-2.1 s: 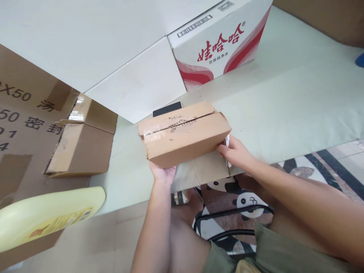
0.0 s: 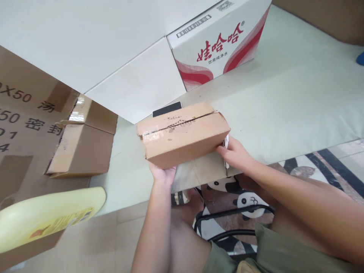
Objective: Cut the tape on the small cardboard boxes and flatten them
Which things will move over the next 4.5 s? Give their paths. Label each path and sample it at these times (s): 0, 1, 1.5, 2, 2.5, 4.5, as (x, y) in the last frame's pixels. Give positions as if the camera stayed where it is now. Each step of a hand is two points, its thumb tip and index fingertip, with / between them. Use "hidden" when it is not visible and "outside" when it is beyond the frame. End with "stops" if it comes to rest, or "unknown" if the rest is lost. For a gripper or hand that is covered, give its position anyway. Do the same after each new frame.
small brown cardboard box with black print: (183, 134) (183, 135) (181, 135) (182, 134) (184, 132) (185, 121)
white utility knife: (226, 144) (227, 144) (227, 144) (227, 143) (227, 143) (236, 137)
right hand: (219, 148)/(214, 141) (219, 148)/(215, 142) (219, 148)/(214, 140) (219, 148)/(215, 143) (219, 147)/(217, 143) (226, 144)/(223, 136)

